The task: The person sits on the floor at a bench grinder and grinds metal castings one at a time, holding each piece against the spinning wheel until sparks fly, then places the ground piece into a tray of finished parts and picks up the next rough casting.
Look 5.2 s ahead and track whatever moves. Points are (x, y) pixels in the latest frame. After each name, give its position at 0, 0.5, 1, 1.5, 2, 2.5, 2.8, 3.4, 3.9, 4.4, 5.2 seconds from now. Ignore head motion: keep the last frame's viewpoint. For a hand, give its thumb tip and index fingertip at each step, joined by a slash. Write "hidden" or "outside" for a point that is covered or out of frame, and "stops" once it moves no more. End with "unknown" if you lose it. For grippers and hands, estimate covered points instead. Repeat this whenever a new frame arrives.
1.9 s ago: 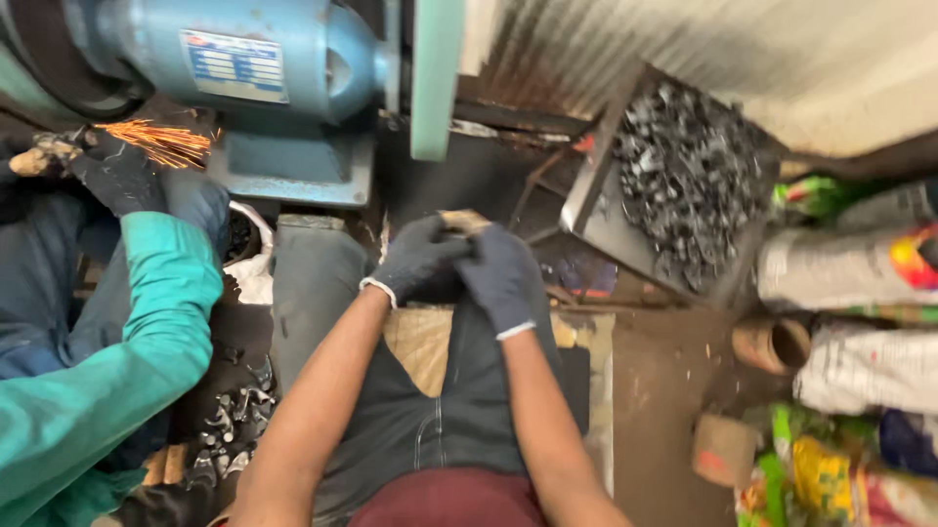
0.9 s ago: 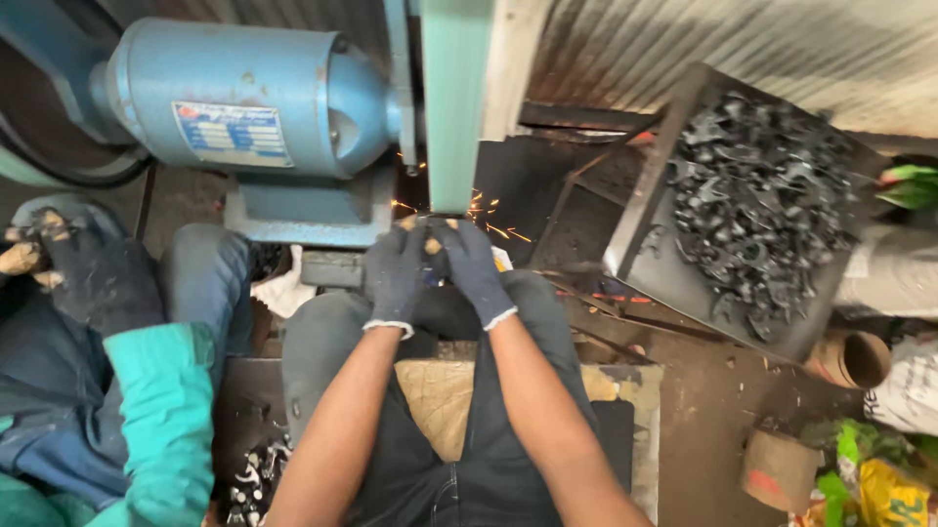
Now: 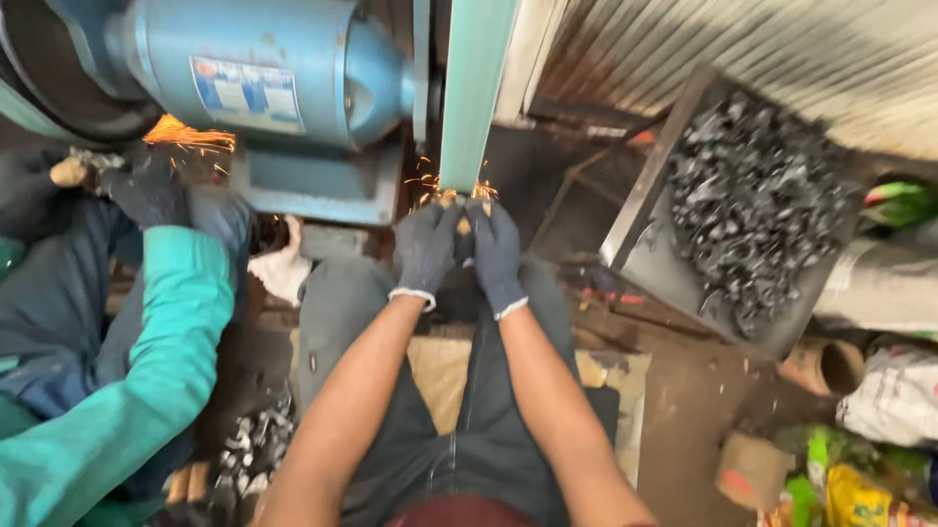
forked metal casting: (460, 208) (462, 239) (457, 210) (469, 209) (452, 233) (462, 221) (468, 209) (455, 249) (450, 238) (464, 217) (453, 242)
left hand: (460, 205)/(454, 215) (466, 226)/(459, 221) (449, 207)/(445, 221) (463, 219)/(452, 221) (442, 216)/(437, 224) (454, 212)/(445, 219) (463, 210)/(456, 220) (456, 238)/(453, 230) (461, 242)/(458, 236) (450, 217)/(450, 222) (456, 231)/(451, 230)
right hand: (474, 210)/(467, 203) (477, 235)/(480, 229) (465, 215)/(462, 214) (476, 215)/(471, 210) (464, 223)/(460, 226) (475, 214)/(470, 216) (483, 205)/(478, 204) (456, 259)/(469, 227) (454, 239)/(447, 220) (459, 235)/(449, 209) (455, 252)/(451, 213)

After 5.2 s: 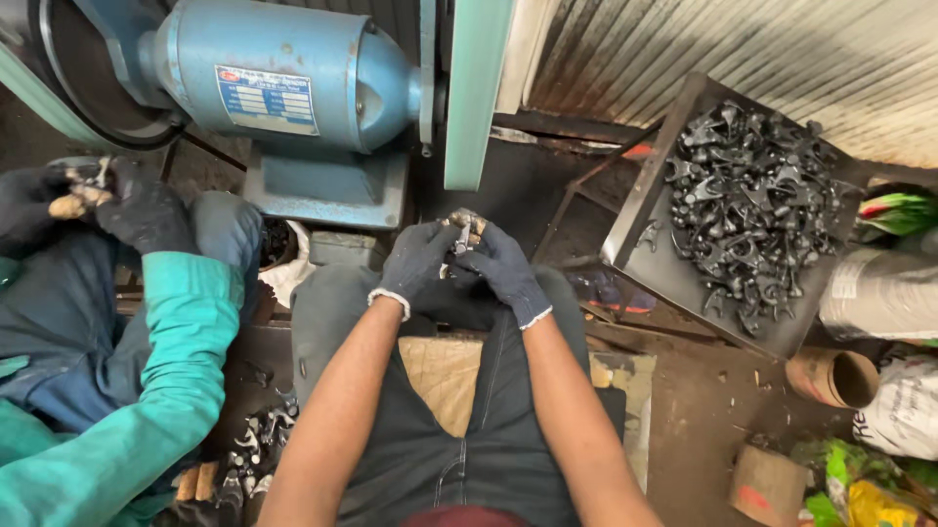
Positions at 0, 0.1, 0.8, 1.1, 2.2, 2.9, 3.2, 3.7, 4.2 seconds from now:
forked metal casting: (459, 243) (464, 238) (473, 222) (488, 223) hidden hidden hidden hidden hidden
forked metal casting: (648, 236) (648, 236) (648, 236) (648, 236) (652, 232) (487, 257) (461, 246) (474, 217) (456, 214)
left hand: (461, 231)/(457, 232) (458, 232)/(456, 241) (460, 226)/(456, 232) (472, 225)/(466, 233) (504, 268)/(499, 260) (483, 265)/(467, 239) (451, 220)/(432, 228) (465, 212)/(462, 219) (450, 213)/(443, 216)
right hand: (460, 252)/(457, 215) (461, 256)/(456, 222) (471, 237)/(472, 213) (492, 219)/(502, 196) (637, 232)/(663, 221) (495, 260)/(490, 251) (468, 225)/(462, 219) (485, 218)/(481, 210) (469, 218)/(462, 211)

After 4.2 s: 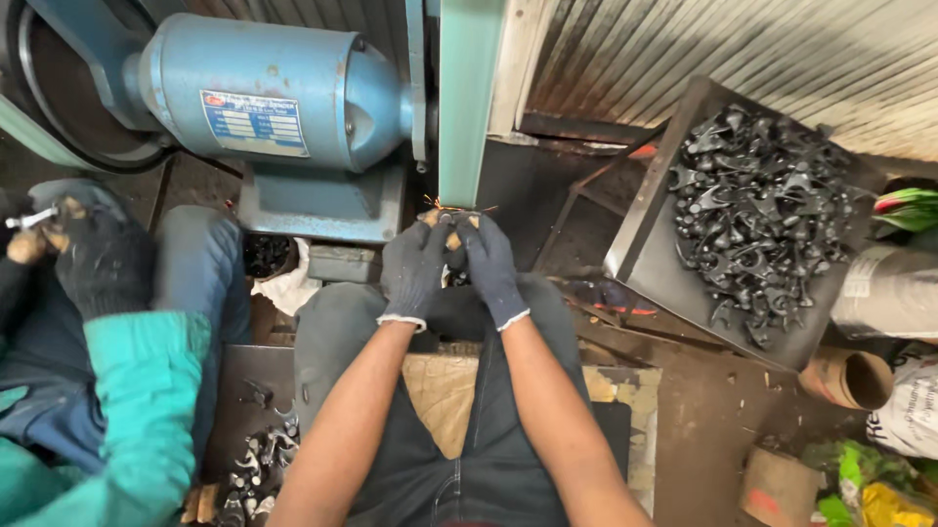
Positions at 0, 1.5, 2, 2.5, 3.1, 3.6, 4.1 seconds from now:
forked metal casting: (453, 227) (473, 227) (460, 260) (452, 230) (479, 228) (457, 272) (462, 257)
left hand: (447, 226)/(440, 228) (467, 222)/(461, 233) (447, 242)/(445, 228) (443, 225)/(439, 233) (473, 223)/(468, 235) (459, 252)/(456, 248) (465, 258)/(461, 255)
right hand: (466, 230)/(460, 222) (481, 230)/(477, 231) (477, 241)/(470, 238) (463, 222)/(464, 218) (491, 216)/(486, 215) (462, 271)/(474, 239) (459, 259)/(453, 233)

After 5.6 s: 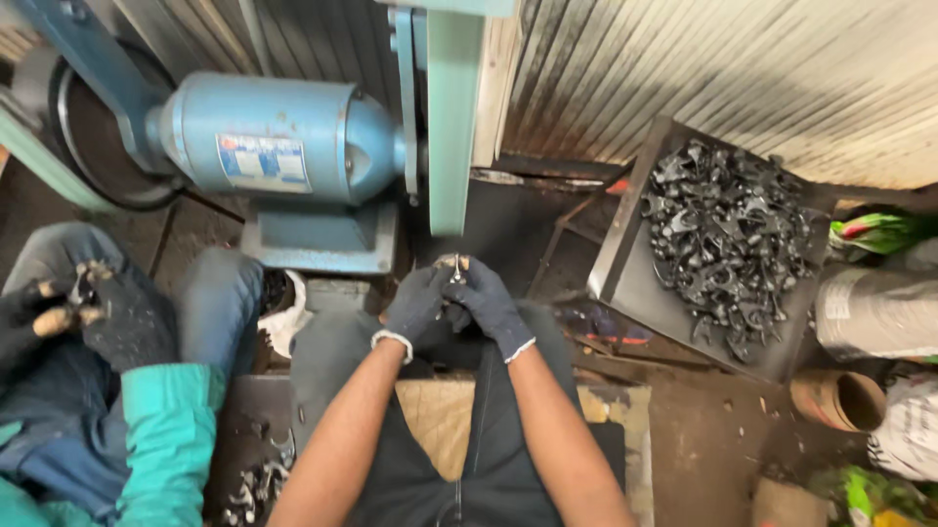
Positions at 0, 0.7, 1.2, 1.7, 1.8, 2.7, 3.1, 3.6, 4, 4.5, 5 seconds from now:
forked metal casting: (456, 275) (466, 269) (469, 244) hidden hidden hidden hidden hidden hidden hidden hidden
forked metal casting: hidden hidden hidden hidden hidden (635, 263) (660, 283) hidden hidden hidden (494, 325)
left hand: (447, 267)/(453, 282) (453, 273)/(449, 280) (464, 270)/(474, 259) (504, 355)/(506, 345) (506, 356)/(510, 345) (504, 356)/(512, 330) (502, 365)/(518, 331) (507, 345)/(517, 327) (508, 343)/(518, 312) (504, 342)/(505, 321) (488, 328)/(496, 304)
right hand: (450, 287)/(444, 262) (473, 271)/(476, 249) (483, 229)/(482, 218) (635, 252)/(653, 244) (653, 244)/(672, 234) (622, 274)/(636, 269) (656, 294)/(672, 285) (618, 272)/(630, 262) (567, 236)/(588, 228) (616, 252)/(632, 242) (496, 330)/(488, 301)

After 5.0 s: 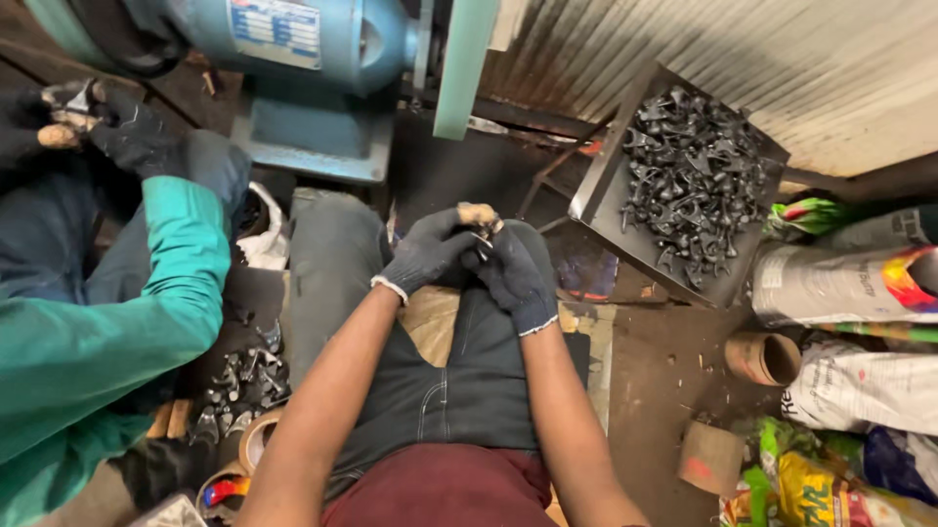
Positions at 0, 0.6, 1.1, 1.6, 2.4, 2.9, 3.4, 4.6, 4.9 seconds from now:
forked metal casting: (482, 239) (440, 210) (447, 178) (441, 180) (442, 193) (455, 180) (446, 197) (453, 176) (469, 181)
left hand: (477, 238)/(486, 217) (449, 192)/(438, 191) (441, 166)/(433, 178) (440, 171)/(430, 182) (441, 171)/(441, 172) (447, 167)/(442, 186) (440, 184)/(438, 177) (446, 176)/(439, 189) (458, 173)/(451, 181)
right hand: (484, 244)/(476, 218) (465, 194)/(453, 190) (456, 175)/(450, 172) (453, 183)/(446, 177) (455, 184)/(454, 187) (459, 186)/(454, 188) (458, 188)/(450, 185) (462, 169)/(455, 174) (479, 176)/(474, 176)

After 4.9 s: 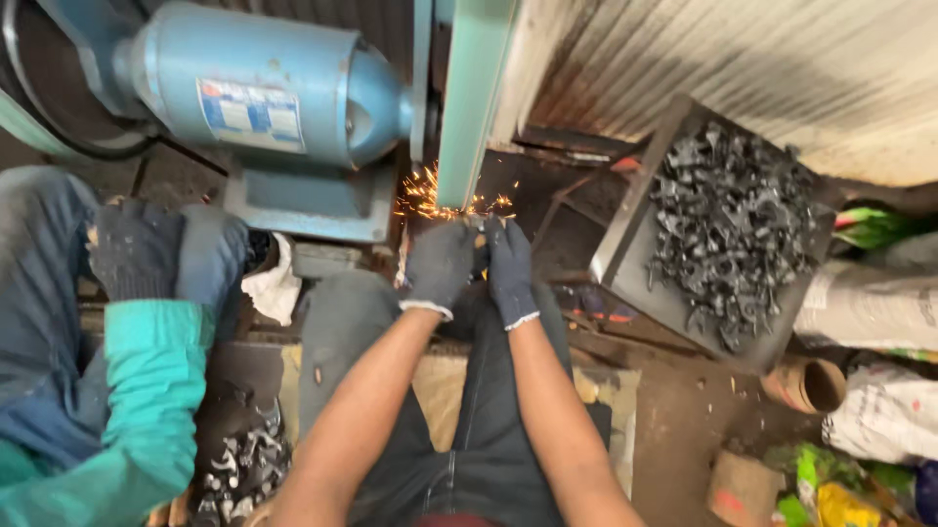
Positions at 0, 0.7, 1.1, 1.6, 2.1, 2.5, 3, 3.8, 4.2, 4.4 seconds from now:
forked metal casting: (481, 231) (458, 257) (447, 231) (450, 231) (458, 254) (448, 229) (466, 243) hidden hidden hidden
forked metal casting: hidden hidden hidden hidden hidden hidden hidden (665, 223) (577, 252) (482, 273)
left hand: (469, 227)/(462, 232) (451, 254)/(462, 262) (438, 228)/(443, 240) (445, 232)/(441, 240) (452, 245)/(456, 249) (443, 230)/(443, 238) (455, 242)/(449, 252) (467, 267)/(456, 262) (503, 288)/(498, 281) (486, 286)/(484, 273)
right hand: (492, 225)/(487, 223) (454, 274)/(449, 238) (446, 225)/(438, 222) (449, 248)/(444, 226) (447, 266)/(444, 233) (442, 226)/(435, 218) (473, 238)/(483, 215) (633, 241)/(656, 238) (584, 252)/(591, 235) (484, 278)/(503, 247)

